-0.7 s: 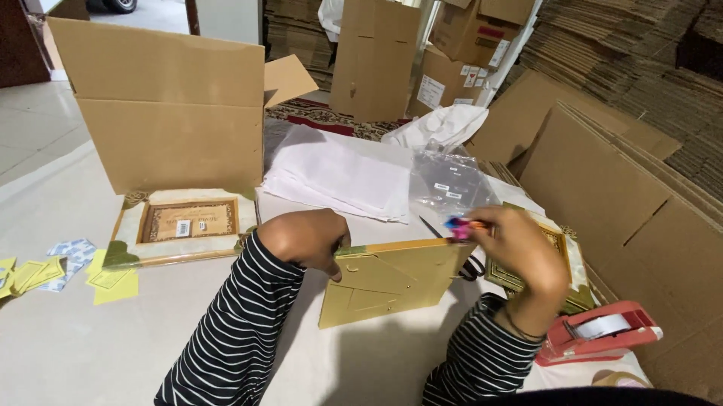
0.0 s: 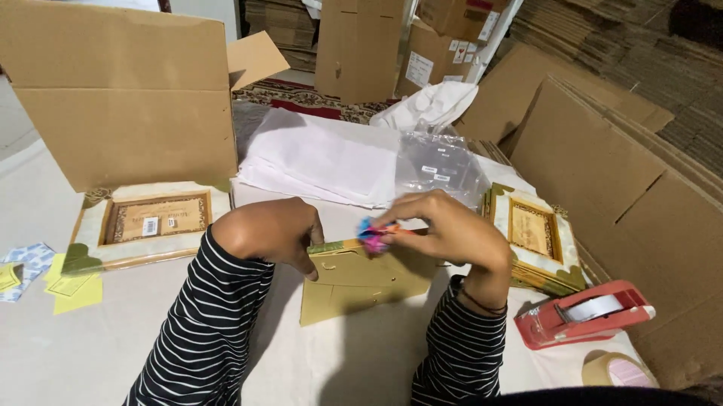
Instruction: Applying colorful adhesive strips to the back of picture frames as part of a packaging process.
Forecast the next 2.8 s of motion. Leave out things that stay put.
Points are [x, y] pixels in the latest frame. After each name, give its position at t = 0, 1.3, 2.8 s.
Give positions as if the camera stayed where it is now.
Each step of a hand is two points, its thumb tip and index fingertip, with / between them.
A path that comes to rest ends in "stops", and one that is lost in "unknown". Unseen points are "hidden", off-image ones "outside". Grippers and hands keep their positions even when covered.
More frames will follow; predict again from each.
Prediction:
pink, blue and orange wad of material: [376, 235] [448, 224] [413, 232]
left hand: [312, 285]/[307, 255] [311, 287]/[310, 255] [313, 270]/[305, 256]
right hand: [384, 241]/[371, 231] [456, 231]/[446, 224] [415, 230]/[418, 225]

